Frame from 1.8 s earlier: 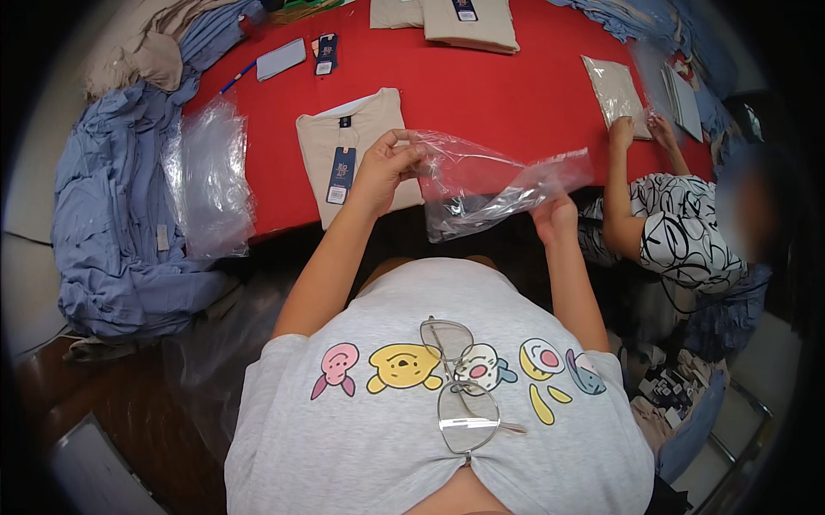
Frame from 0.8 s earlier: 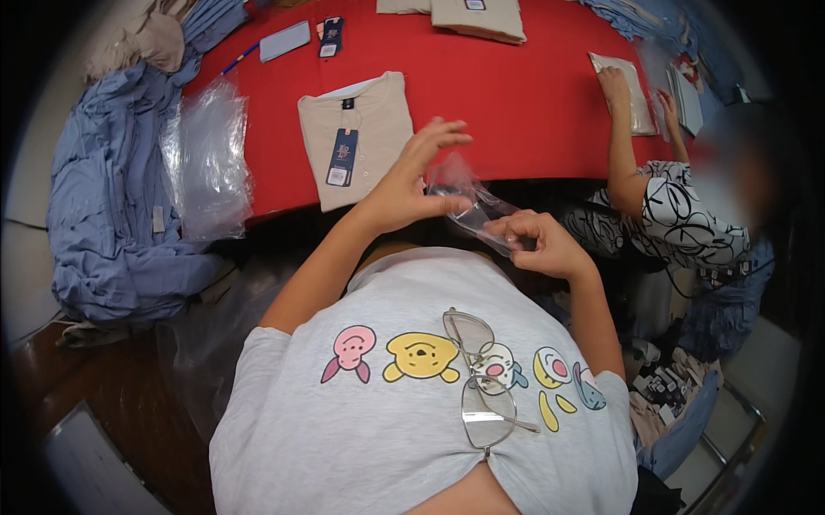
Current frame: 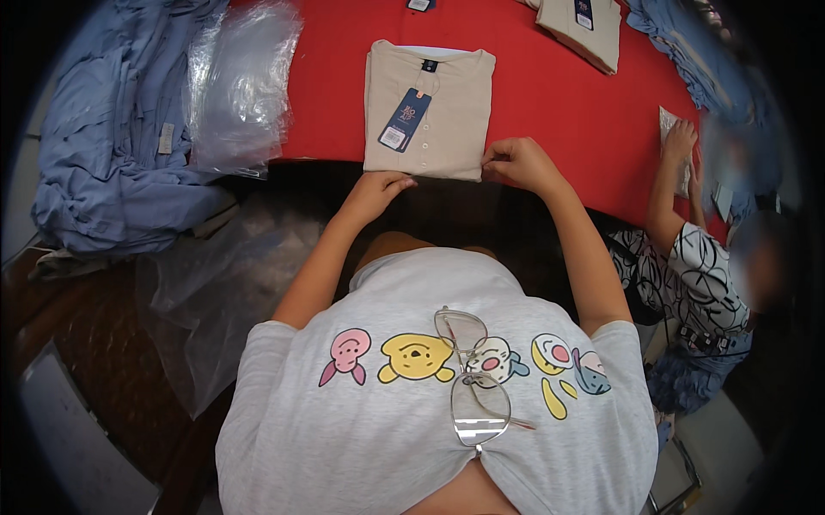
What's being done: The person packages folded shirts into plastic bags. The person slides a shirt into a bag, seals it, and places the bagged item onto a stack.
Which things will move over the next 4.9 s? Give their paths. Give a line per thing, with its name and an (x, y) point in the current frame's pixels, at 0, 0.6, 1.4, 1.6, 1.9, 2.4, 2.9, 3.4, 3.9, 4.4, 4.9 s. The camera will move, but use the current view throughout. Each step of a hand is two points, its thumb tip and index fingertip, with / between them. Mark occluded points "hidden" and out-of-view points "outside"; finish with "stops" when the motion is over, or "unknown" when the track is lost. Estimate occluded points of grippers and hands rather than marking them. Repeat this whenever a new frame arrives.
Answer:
folded beige shirt with navy tag: (428, 112) (428, 112) (428, 112) (428, 112) (428, 112) (428, 112) (428, 112) (428, 112) (437, 96) (435, 114) (445, 107)
clear plastic bag: (432, 210) (419, 202) (416, 201) (415, 200) (417, 195) (421, 182) (424, 168) (427, 164) (425, 149) (441, 150) (458, 138)
left hand: (411, 182)/(410, 183) (361, 173)/(360, 169) (358, 168)/(355, 166) (354, 164)/(353, 161) (356, 146)/(354, 145) (368, 122)/(365, 119) (372, 118)/(376, 109) (377, 104)/(380, 95) (437, 44)/(443, 27) (436, 86)/(437, 61) (420, 86)/(411, 67)
right hand: (490, 169)/(487, 166) (469, 161)/(476, 155) (468, 165)/(474, 160) (468, 167)/(474, 162) (470, 160)/(477, 156) (480, 144)/(487, 141) (481, 132)/(487, 129) (491, 119)/(492, 112) (486, 117)/(492, 114) (483, 106)/(488, 102) (482, 82)/(489, 79)

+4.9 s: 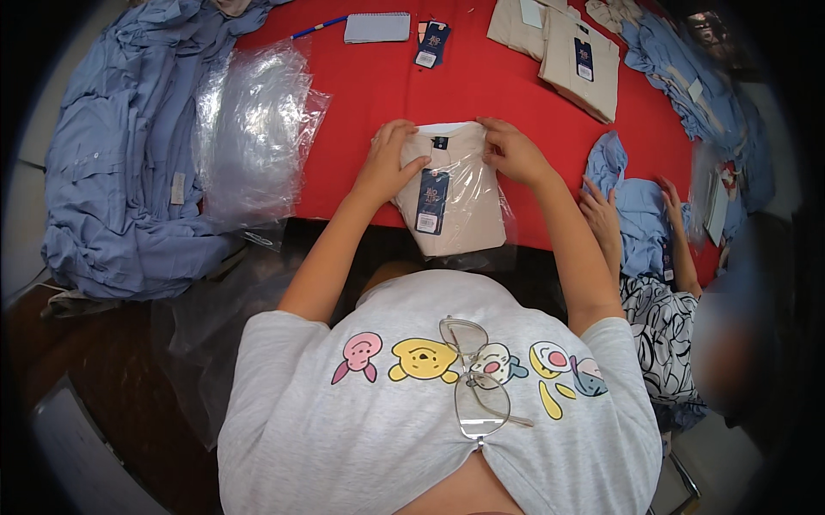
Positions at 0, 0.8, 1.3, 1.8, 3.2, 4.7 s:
folded beige shirt with navy tag: (449, 189) (432, 182) (431, 164) (448, 144) (446, 123) (406, 132)
clear plastic bag: (458, 216) (424, 199) (426, 180) (442, 120) (442, 109) (410, 151)
left hand: (426, 162)/(419, 139) (388, 123)/(377, 118) (406, 150)/(400, 130) (384, 171)/(409, 162) (454, 183)/(465, 143) (416, 180)/(405, 136)
right hand: (488, 157)/(495, 154) (487, 145)/(491, 135) (466, 164)/(468, 141) (506, 160)/(507, 140) (452, 189)/(446, 191) outside

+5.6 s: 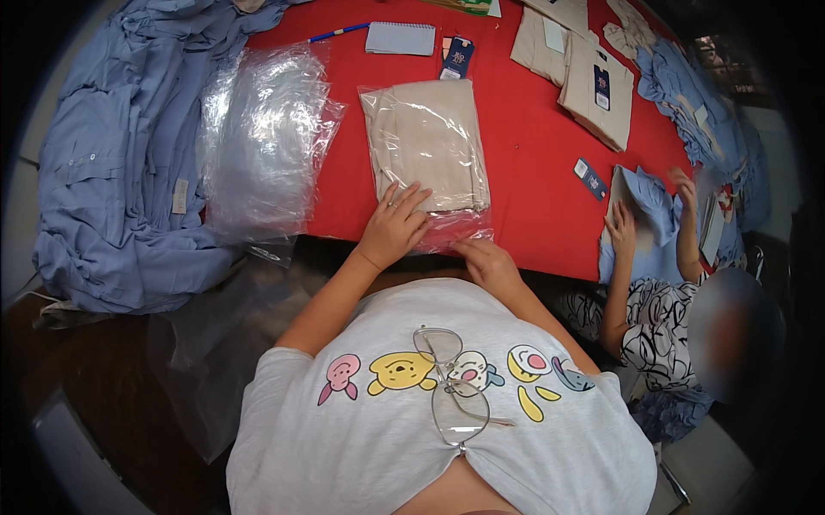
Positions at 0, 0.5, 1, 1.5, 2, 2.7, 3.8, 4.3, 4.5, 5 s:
folded beige shirt with navy tag: (427, 147) (424, 154) (429, 159) (432, 160) (466, 163) (477, 163) (468, 178) (472, 184) stops
clear plastic bag: (429, 162) (426, 166) (433, 171) (433, 171) (459, 174) (472, 172) (460, 186) stops
left hand: (425, 224)/(422, 218) (432, 237)/(431, 226) (396, 116)/(416, 96) (435, 163)/(436, 126) (465, 166)/(482, 137) (449, 227)/(456, 220) (436, 113)/(420, 98) (491, 176)/(499, 141) (490, 174)/(499, 138) (486, 171)/(495, 136)
right hand: (469, 255)/(459, 241) (385, 173)/(386, 136) (399, 219)/(381, 196) (428, 212)/(476, 182) (442, 185)/(497, 163) (433, 174)/(435, 139) (410, 240)/(402, 211) (441, 252)/(487, 232) (428, 252)/(469, 217) (442, 264)/(476, 233)

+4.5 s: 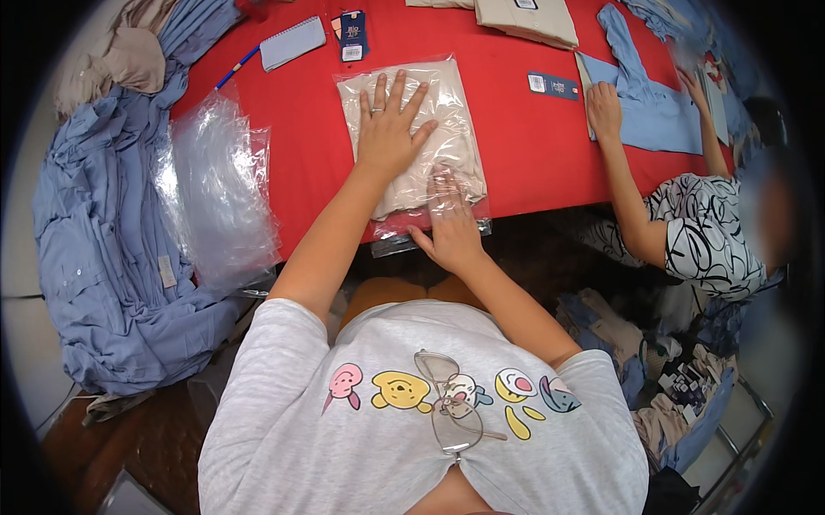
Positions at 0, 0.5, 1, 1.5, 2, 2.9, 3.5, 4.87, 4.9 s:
left hand: (436, 122)/(427, 83) (431, 122)/(422, 83) (441, 204)/(453, 166) (443, 204)/(457, 168) (444, 202)/(459, 168) (444, 199)/(459, 167) (435, 201)/(445, 150) (428, 123)/(419, 82) (427, 123)/(420, 82)
right hand: (410, 229)/(434, 175) (431, 236)/(451, 189) (495, 207)/(493, 196) (488, 219)/(490, 214) (483, 250)/(486, 244) (443, 255)/(437, 248) (408, 259)/(406, 254) (420, 171)/(425, 125) (420, 170)/(424, 125)

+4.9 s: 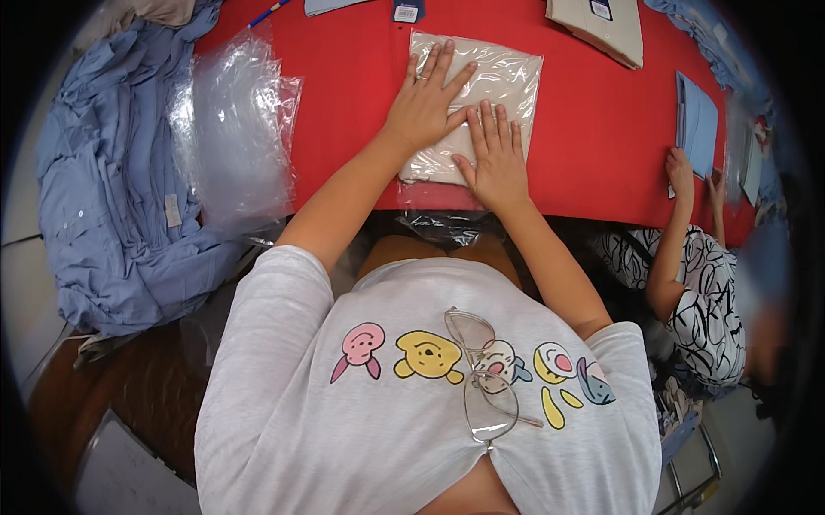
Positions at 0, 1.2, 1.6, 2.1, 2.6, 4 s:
folded beige shirt with navy tag: (470, 112) (470, 112) (470, 112) (461, 113) (459, 110) (456, 123)
clear plastic bag: (467, 130) (471, 132) (467, 122) (459, 111) (458, 105) (453, 122)
left hand: (474, 111)/(478, 67) (402, 193)/(430, 166) (411, 200)/(439, 183) (414, 162)/(416, 153) (409, 125)/(399, 126) (473, 113)/(474, 75)
right hand: (454, 156)/(471, 112) (477, 233)/(467, 221) (508, 201)/(487, 178) (495, 186)/(491, 173) (501, 149)/(508, 155) (477, 94)/(488, 56)

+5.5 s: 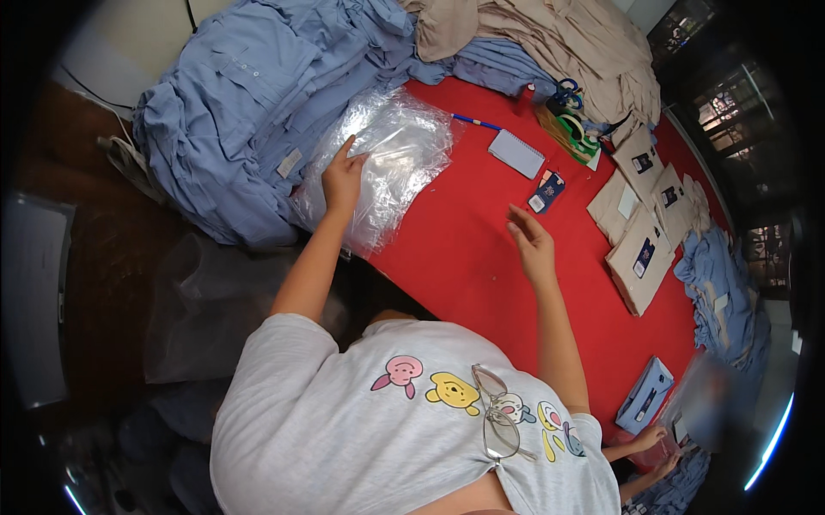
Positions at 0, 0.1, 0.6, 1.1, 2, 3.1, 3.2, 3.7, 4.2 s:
folded beige shirt with navy tag: (641, 259) (641, 259) (641, 259) (641, 259) (561, 283) (506, 308) stops
clear plastic bag: (380, 167) (377, 168) (462, 242) (537, 344) (533, 376) (524, 372) (523, 377) (519, 366) (509, 374)
left hand: (364, 156)/(354, 137) (365, 150)/(352, 129) (462, 225)/(469, 210) (605, 264)/(599, 266) (522, 288)/(522, 271) (513, 371)/(528, 345) (509, 377)/(526, 356) (486, 304)/(491, 297) (538, 350)/(540, 355)
right hand: (509, 225)/(511, 207) (466, 208)/(483, 183) (503, 223)/(518, 212) (559, 382)/(554, 382) (553, 412)/(553, 409) (576, 364)/(559, 369) (588, 362)/(571, 362) (579, 402)/(572, 398) (521, 376)/(531, 377)

